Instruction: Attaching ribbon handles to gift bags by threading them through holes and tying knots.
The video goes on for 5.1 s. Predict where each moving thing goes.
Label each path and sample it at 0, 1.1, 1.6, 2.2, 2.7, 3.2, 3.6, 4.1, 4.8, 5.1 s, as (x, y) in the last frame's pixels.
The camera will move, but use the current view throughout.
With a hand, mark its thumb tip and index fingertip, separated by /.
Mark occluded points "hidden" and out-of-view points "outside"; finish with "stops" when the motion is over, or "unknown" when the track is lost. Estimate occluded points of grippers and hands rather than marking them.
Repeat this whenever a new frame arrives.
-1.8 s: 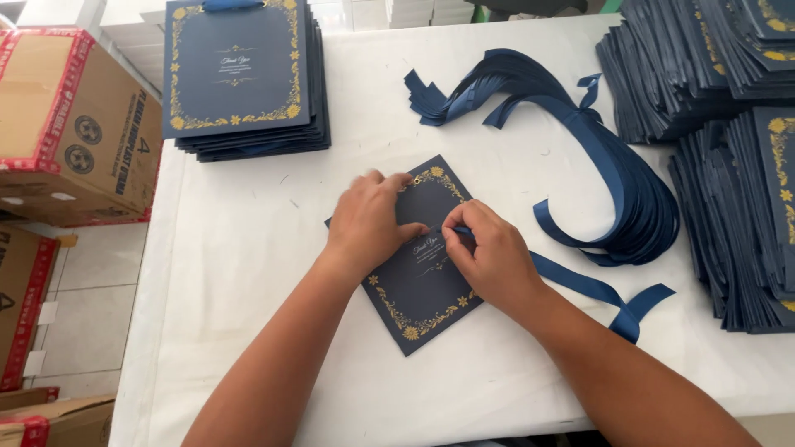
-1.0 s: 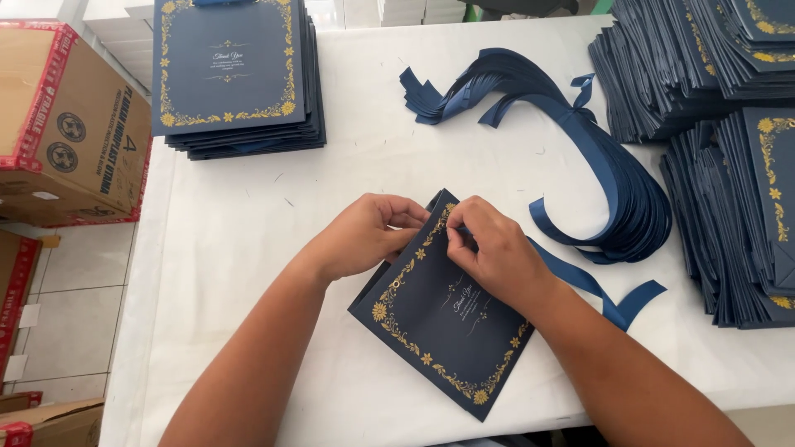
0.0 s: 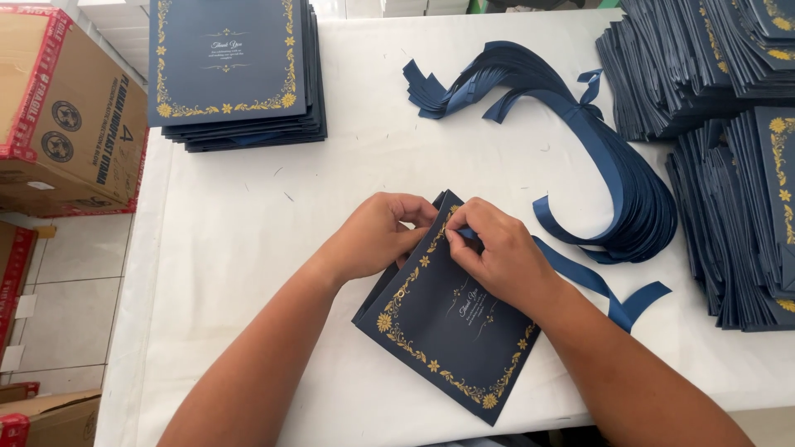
navy gift bag with gold floral border: (461, 308) (463, 324) (446, 305) (450, 303) (442, 311) (446, 310) (439, 298) (443, 305) stops
blue satin ribbon strip: (581, 276) (455, 247) (448, 224) (494, 237) (517, 259) (370, 201) (262, 200) (394, 223) stops
left hand: (439, 237)/(446, 229) (420, 235)/(427, 233) (351, 171)/(347, 137) (439, 278)/(441, 230) (473, 292)/(470, 200) (359, 174)/(347, 178) (118, 155)/(134, 130) (377, 211)/(377, 197) (431, 252)/(417, 258) (420, 237)/(403, 221)
right hand: (446, 229)/(453, 231) (445, 230)/(445, 223) (450, 205)/(452, 183) (524, 256)/(517, 241) (546, 271)/(520, 244) (429, 255)/(441, 259) (417, 245)/(418, 206) (401, 277)/(385, 207) (384, 279)/(392, 213) (402, 249)/(398, 213)

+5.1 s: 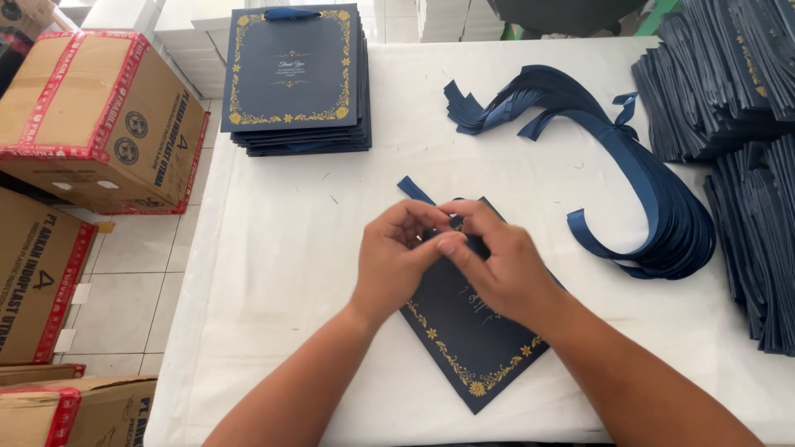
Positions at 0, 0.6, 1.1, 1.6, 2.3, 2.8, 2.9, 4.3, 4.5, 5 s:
blue satin ribbon strip: (437, 221) (457, 230) (463, 227) (455, 220) (451, 215) (453, 239) (454, 239) (452, 234) (452, 232) (448, 224)
left hand: (459, 233)/(444, 219) (459, 240)/(457, 219) (442, 236)/(443, 216) (439, 223)/(444, 215) (438, 227)/(439, 222) (442, 233)/(447, 223) (440, 234)/(447, 224) (443, 237)/(446, 224) (440, 233)/(447, 230) (444, 231)/(446, 231)
right hand: (443, 242)/(440, 211) (455, 234)/(453, 224) (451, 238)/(451, 209) (462, 222)/(454, 219) (451, 233)/(449, 230) (454, 232)/(451, 234) (454, 232)/(453, 234) (456, 224)/(453, 224) (454, 224)/(451, 224) (452, 228)/(446, 226)

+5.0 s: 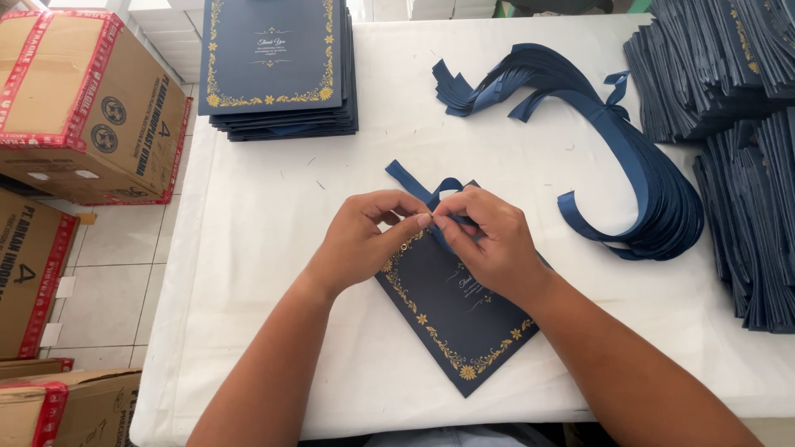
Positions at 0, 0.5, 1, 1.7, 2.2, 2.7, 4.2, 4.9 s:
navy gift bag with gold floral border: (470, 283) (469, 285) (466, 283) (466, 280) (466, 281) (462, 283) (438, 311) (443, 310)
blue satin ribbon strip: (437, 209) (433, 194) (442, 187) (443, 190) (448, 190) (429, 261) (406, 234) (417, 229)
left hand: (433, 216)/(435, 216) (397, 269)/(391, 241) (390, 233)/(410, 235) (399, 245)/(410, 235) (404, 243)/(414, 228) (382, 241)/(393, 215) (356, 192)/(350, 202) (382, 203)/(377, 217)
right hand: (441, 213)/(435, 211) (419, 246)/(423, 247) (422, 238)/(426, 239) (416, 248)/(423, 248) (417, 247)/(420, 246) (419, 239)/(410, 228) (437, 169)/(441, 181) (438, 212)/(445, 212)

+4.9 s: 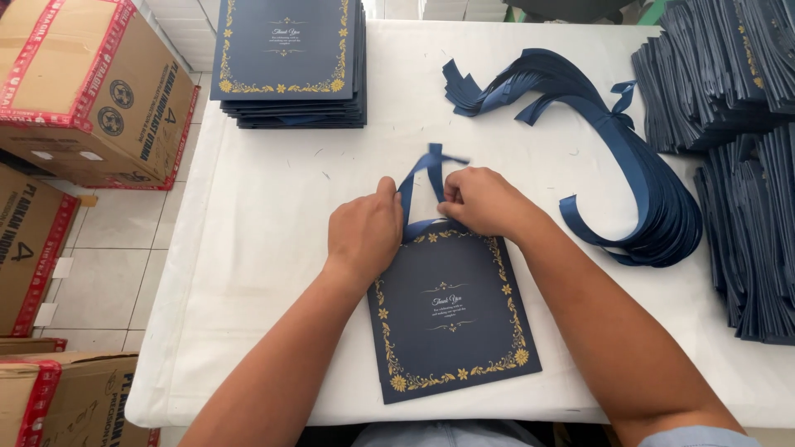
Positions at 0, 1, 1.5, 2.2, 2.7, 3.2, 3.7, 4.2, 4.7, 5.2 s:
navy gift bag with gold floral border: (447, 303) (453, 307) (439, 281) (439, 281) (439, 281) (439, 281) (439, 281) (439, 281) (439, 281) (442, 276)
blue satin ribbon strip: (424, 223) (425, 232) (432, 211) (426, 180) (438, 179) (444, 183) (439, 188) (433, 194) (424, 190) (432, 162)
left hand: (392, 196)/(385, 209) (400, 179)/(387, 175) (421, 130)/(422, 135) (414, 118)/(428, 120) (429, 130)/(433, 117) (440, 133)/(441, 122) (431, 128)/(435, 117) (431, 162)/(434, 139) (432, 133)/(435, 131) (389, 91)/(407, 91)
right hand: (445, 208)/(452, 208) (438, 173)/(433, 170) (483, 134)/(439, 129) (425, 155)/(428, 159) (440, 146)/(439, 160) (437, 145)/(442, 119) (440, 143)/(440, 146) (432, 163)/(436, 162) (424, 159)/(447, 126) (448, 159)/(425, 178)

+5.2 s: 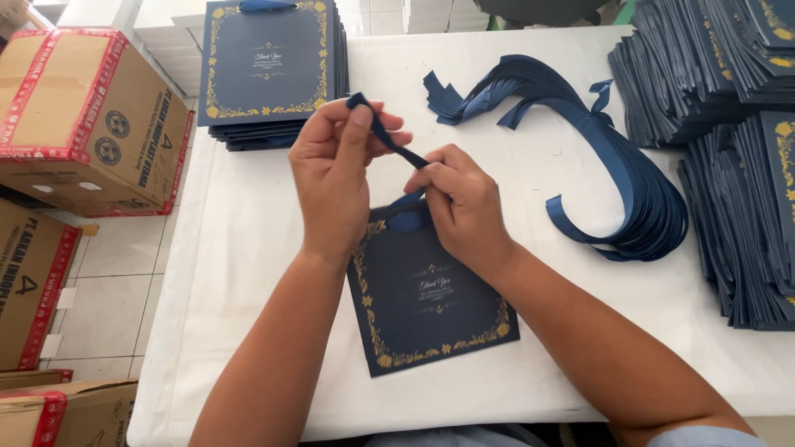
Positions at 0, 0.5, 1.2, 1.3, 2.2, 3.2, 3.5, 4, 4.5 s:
navy gift bag with gold floral border: (430, 283) (451, 276) (438, 295) (437, 298) (446, 332) stops
blue satin ribbon strip: (410, 174) (418, 202) (394, 212) (394, 212) (410, 235) (396, 251) (397, 248) (412, 246) (409, 236)
left hand: (361, 110)/(379, 108) (402, 188)/(370, 135) (387, 214)/(366, 119) (385, 210)/(357, 117) (393, 217)/(382, 131) (386, 206)/(345, 140) (391, 207)/(340, 151) (416, 236)/(416, 222) (395, 213)/(404, 209)
right hand: (427, 169)/(406, 189) (411, 204)/(410, 188) (405, 209)/(411, 215) (407, 210)/(413, 218) (401, 220)/(419, 169) (399, 214)/(400, 221) (406, 219)/(405, 214) (420, 225)/(419, 212) (412, 218)/(420, 213)

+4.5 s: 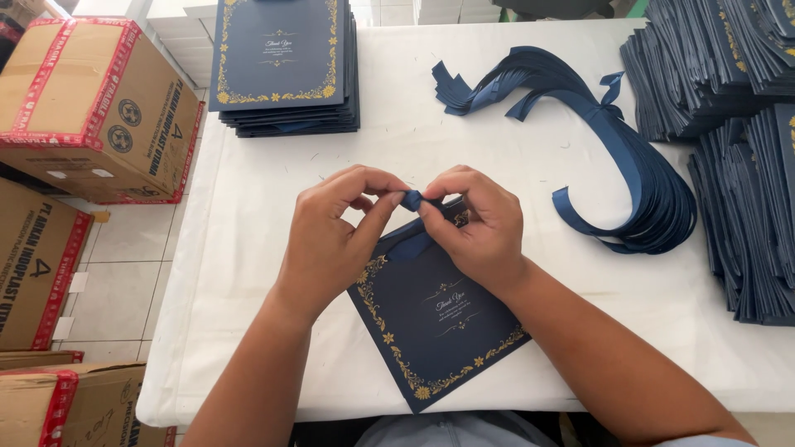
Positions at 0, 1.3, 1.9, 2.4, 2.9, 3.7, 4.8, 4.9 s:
navy gift bag with gold floral border: (445, 305) (479, 306) (480, 304) (481, 308) (481, 309) (468, 317) (464, 323) (459, 326)
blue satin ribbon strip: (414, 217) (416, 217) (413, 219) (409, 205) (410, 206) (433, 228) stops
left hand: (401, 193)/(409, 189) (388, 198)/(402, 198) (387, 204)/(396, 204) (387, 202)/(394, 189) (402, 194)/(391, 160) (441, 225)/(438, 190) (437, 227)/(447, 234) (450, 231)/(446, 225)
right hand: (418, 200)/(426, 195) (418, 196)/(411, 213) (412, 207)/(409, 221) (416, 197)/(399, 211) (414, 199)/(396, 208) (428, 211)/(441, 189) (447, 222)/(444, 201) (447, 215)/(445, 205)

